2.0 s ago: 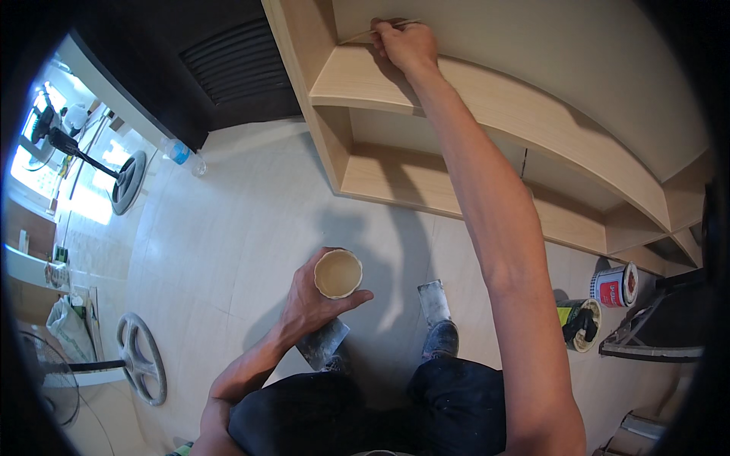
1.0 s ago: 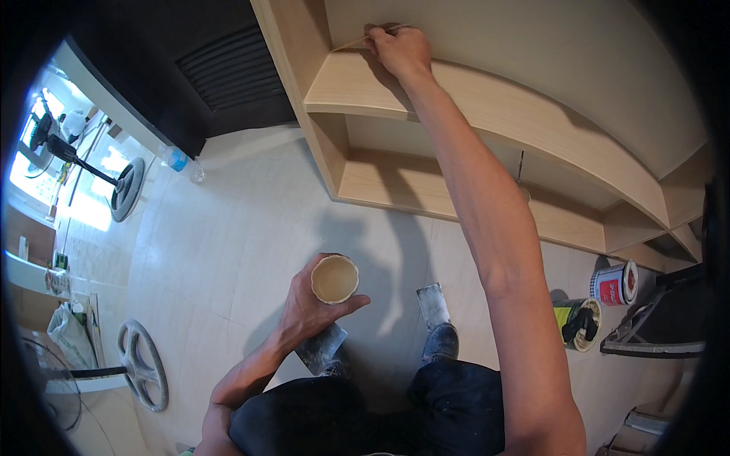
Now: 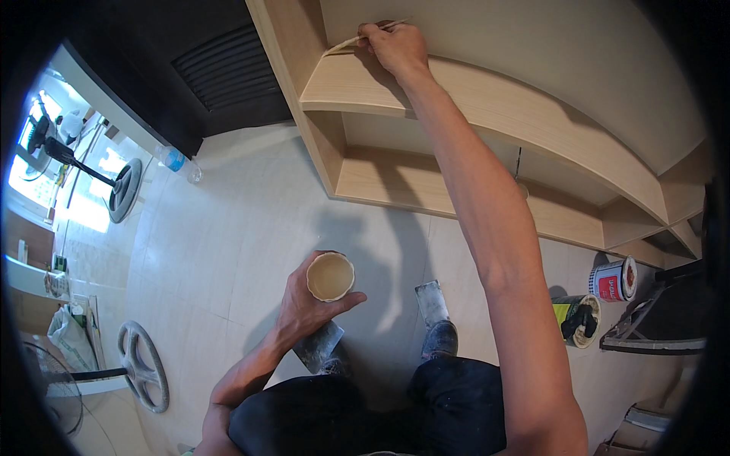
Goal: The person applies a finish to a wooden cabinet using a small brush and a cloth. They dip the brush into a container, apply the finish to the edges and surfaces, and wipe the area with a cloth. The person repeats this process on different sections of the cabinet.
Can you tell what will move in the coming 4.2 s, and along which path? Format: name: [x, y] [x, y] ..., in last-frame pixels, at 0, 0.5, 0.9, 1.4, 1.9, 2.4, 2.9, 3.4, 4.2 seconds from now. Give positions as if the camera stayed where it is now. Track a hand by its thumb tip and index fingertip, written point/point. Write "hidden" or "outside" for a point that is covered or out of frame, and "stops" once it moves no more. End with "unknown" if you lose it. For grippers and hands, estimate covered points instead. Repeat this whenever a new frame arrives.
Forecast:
paper cup of beige finish: [330, 277] [329, 278] [329, 277] [328, 277] [327, 277] [337, 265] [352, 255] [346, 252] [344, 248]
thin wooden paintbrush: [364, 36] [363, 36] [361, 40] [363, 36] [362, 39] [387, 104] [376, 221] [371, 201] [388, 190]
wide metal putty knife: [318, 344] [316, 345] [317, 345] [315, 345] [316, 344] [322, 340] [335, 330] stops
left hand: [364, 300]/[343, 263] [363, 301]/[342, 262] [363, 297]/[342, 263] [362, 298]/[340, 263] [362, 298]/[340, 263] [364, 287]/[340, 253] [373, 278]/[346, 241] stops
right hand: [362, 31]/[362, 42] [361, 32]/[361, 43] [358, 34]/[357, 46] [356, 32]/[359, 42] [354, 35]/[356, 45] [396, 94]/[384, 101] [368, 235]/[365, 226] [367, 206]/[366, 201] [387, 180]/[394, 182]

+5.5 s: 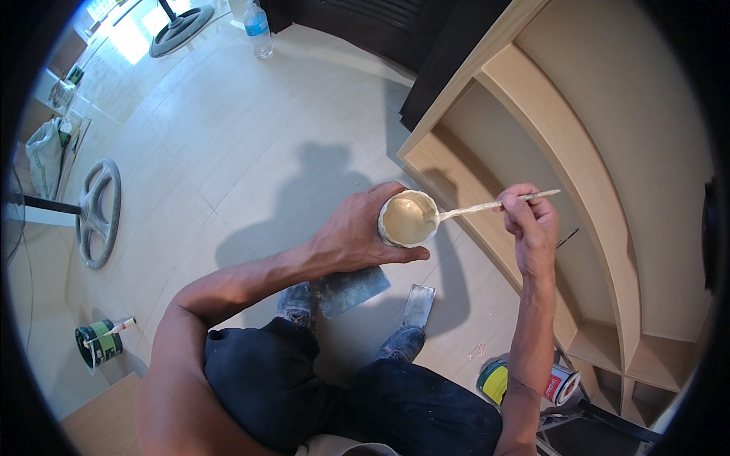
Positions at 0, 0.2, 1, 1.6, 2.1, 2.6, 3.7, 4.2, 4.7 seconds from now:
paper cup of beige finish: [408, 219] [407, 218] [383, 219] [379, 217] stops
thin wooden paintbrush: [494, 205] [493, 206] [562, 78] [554, 71] [549, 70] [550, 73] [540, 75] [540, 78] [546, 76]
wide metal putty knife: [352, 290] [350, 288] [335, 290] [332, 288] [332, 287] stops
left hand: [425, 259]/[413, 207] [424, 256]/[411, 207] [408, 259]/[398, 214] [405, 261]/[395, 210] [406, 260]/[396, 210] [408, 256]/[396, 215] stops
right hand: [508, 197]/[505, 195] [509, 199]/[505, 196] [564, 73]/[552, 73] [553, 67]/[542, 71] [551, 68]/[538, 68] [549, 69]/[535, 69] [538, 70]/[527, 72] stops

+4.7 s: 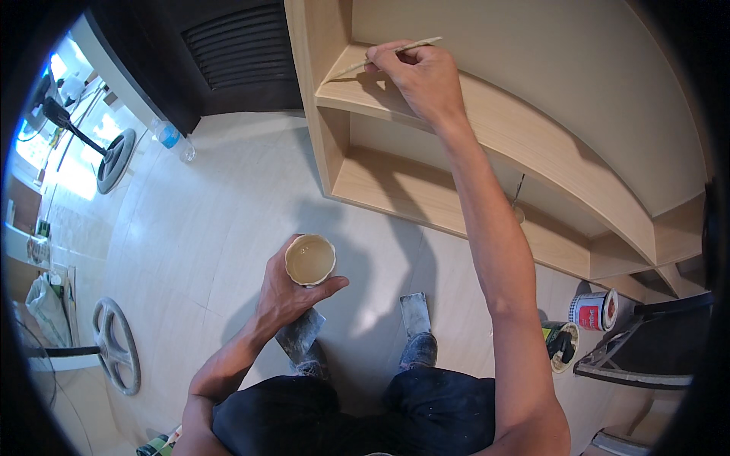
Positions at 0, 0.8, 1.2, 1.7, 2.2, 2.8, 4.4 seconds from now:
paper cup of beige finish: [309, 260] [309, 261] [309, 261] [307, 261] [304, 279] [275, 271] [279, 269]
thin wooden paintbrush: [384, 56] [393, 44] [385, 52] [388, 49] [444, 79] [292, 236] [275, 234]
black cloth: [560, 344] [560, 344] [560, 344] [560, 344] [560, 344] [560, 344] [519, 182]
wide metal putty knife: [300, 333] [299, 334] [298, 335] [297, 334] [293, 347] hidden [289, 357]
left hand: [348, 282]/[324, 252] [347, 284]/[324, 253] [348, 284]/[323, 253] [346, 283]/[323, 253] [340, 303]/[328, 244] [315, 293]/[299, 230] [324, 289]/[304, 235]
right hand: [372, 53]/[372, 59] [384, 43]/[383, 48] [376, 49]/[375, 57] [379, 46]/[377, 53] [408, 78]/[414, 74] [329, 252]/[320, 246] [566, 153]/[538, 141]

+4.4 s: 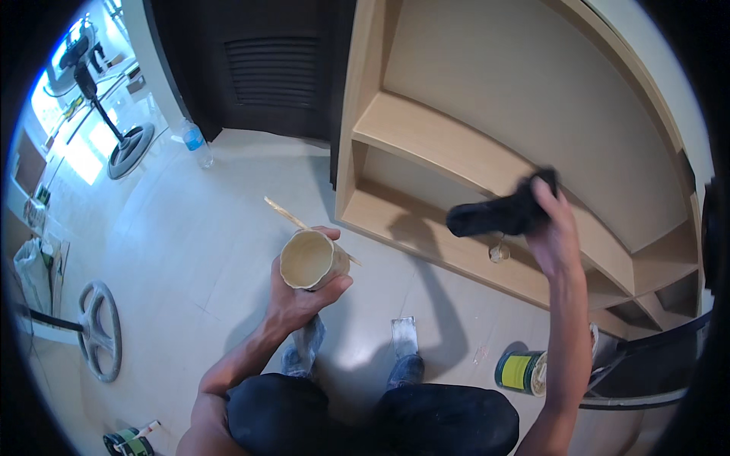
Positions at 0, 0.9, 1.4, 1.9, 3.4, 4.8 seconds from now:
paper cup of beige finish: [311, 261] [294, 254] [291, 255] [255, 194] [158, 222] [169, 214]
thin wooden paintbrush: [313, 231] [298, 230] [297, 233] [265, 168] [168, 180] [183, 173]
black cloth: [508, 211] [405, 146] [412, 136] [423, 147] [438, 167] [383, 158]
wide metal putty knife: [308, 341] [292, 324] [294, 326] [262, 272] [195, 329] [195, 324]
left hand: [349, 281]/[335, 236] [328, 269]/[315, 235] [323, 272]/[312, 238] [292, 213]/[275, 174] [206, 226]/[178, 179] [220, 222]/[193, 173]
right hand: [544, 188]/[525, 180] [386, 107]/[392, 99] [438, 100]/[426, 100] [403, 93]/[410, 100] [449, 126]/[436, 125] [379, 119]/[383, 115]

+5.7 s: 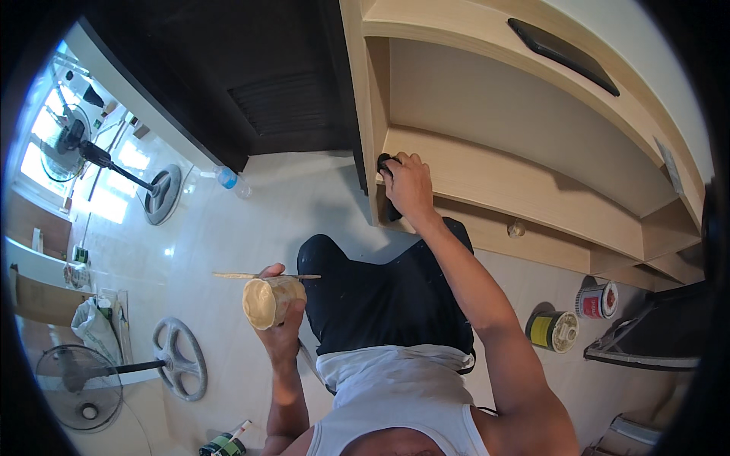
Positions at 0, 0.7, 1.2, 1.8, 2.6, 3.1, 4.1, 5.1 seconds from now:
paper cup of beige finish: [269, 302] [268, 307] [265, 304] [263, 307] [274, 308] [282, 304] [289, 306] [299, 289]
thin wooden paintbrush: [266, 276] [265, 281] [260, 280] [260, 285] [270, 283] [277, 277] [284, 280] [306, 262]
black cloth: [389, 186] [390, 172] [391, 171] [391, 171] [397, 167] [396, 163] [389, 181] [443, 262]
wide metal putty knife: [308, 359] [310, 366] [306, 361] [303, 362] [315, 363] [318, 361] [325, 365] [326, 360]
left hand: [305, 298]/[274, 270] [304, 301]/[272, 275] [296, 299]/[267, 275] [296, 304]/[268, 282] [308, 304]/[278, 278] [318, 301]/[289, 273] [325, 304]/[296, 276] [337, 293]/[306, 257]
right hand: [386, 167]/[388, 160] [390, 157]/[392, 153] [390, 158]/[392, 152] [390, 156]/[392, 151] [401, 132]/[401, 129] [396, 147]/[397, 140] [385, 177]/[387, 175] [443, 250]/[442, 260]

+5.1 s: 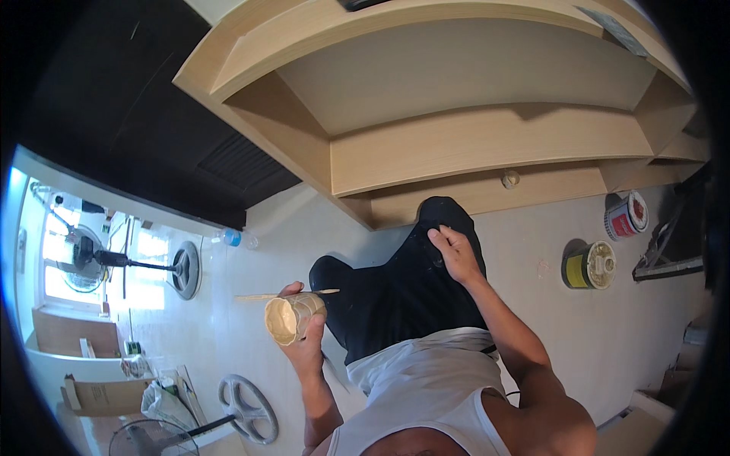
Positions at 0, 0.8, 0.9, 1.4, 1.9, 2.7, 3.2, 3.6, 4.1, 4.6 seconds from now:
paper cup of beige finish: [290, 319] [296, 337] [300, 331] [307, 323] [299, 335] [301, 336] [319, 335] [322, 346] [314, 360] [314, 350]
thin wooden paintbrush: [287, 295] [287, 317] [291, 312] [294, 305] [288, 317] [289, 322] [298, 324] [302, 336] [295, 351] [293, 338]
black cloth: [431, 246] [405, 223] [415, 215] [364, 195] [244, 60] [262, 32] [392, 178] [429, 188] [350, 124] [408, 135]
wide metal putty knife: [332, 374] [334, 384] [337, 381] [339, 377] [335, 384] [339, 385] [348, 383] [343, 392] [334, 398] [331, 392]
left hand: [321, 314]/[289, 290] [325, 332]/[300, 314] [331, 327]/[306, 308] [338, 321]/[312, 302] [329, 330]/[302, 314] [330, 332]/[302, 316] [345, 334]/[318, 320] [344, 346]/[313, 332] [333, 358]/[303, 345] [332, 350]/[300, 335]
right hand: [426, 236]/[432, 245] [393, 226]/[412, 225] [404, 219]/[422, 222] [343, 197]/[349, 186] [228, 60]/[213, 53] [224, 39]/[235, 24] [368, 165]/[388, 163] [400, 158]/[425, 175] [303, 82]/[320, 89] [354, 80]/[382, 95]

